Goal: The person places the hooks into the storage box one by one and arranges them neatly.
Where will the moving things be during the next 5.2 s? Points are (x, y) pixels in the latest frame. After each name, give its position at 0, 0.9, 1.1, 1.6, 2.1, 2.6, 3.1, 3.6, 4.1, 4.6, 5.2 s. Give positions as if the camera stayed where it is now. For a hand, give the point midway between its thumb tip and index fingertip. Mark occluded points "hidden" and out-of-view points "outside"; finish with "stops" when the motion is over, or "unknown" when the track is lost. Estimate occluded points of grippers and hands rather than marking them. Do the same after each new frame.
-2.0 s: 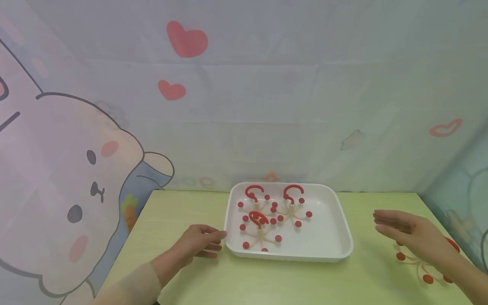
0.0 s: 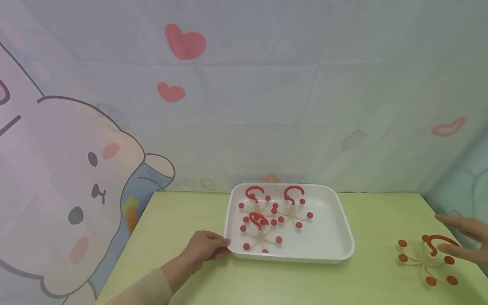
beige multi-prong hanger with red hook and tips: (427, 259) (427, 259) (427, 259) (426, 258) (417, 247) (383, 229) (340, 223) (313, 225) (302, 228) (295, 232) (294, 235)
right hand: (421, 223) (421, 230) (423, 231) (426, 230) (422, 218) (389, 203) (346, 197) (317, 200) (305, 206) (299, 212) (296, 217)

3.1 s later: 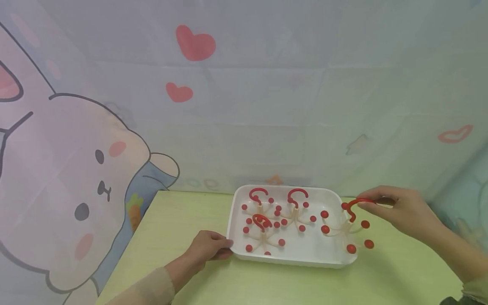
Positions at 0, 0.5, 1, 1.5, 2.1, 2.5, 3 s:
beige multi-prong hanger with red hook and tips: (347, 225) (320, 227) (309, 231) (302, 235) (301, 238) (300, 238) hidden
right hand: (350, 201) (321, 203) (308, 209) (302, 215) (299, 219) (298, 220) unknown

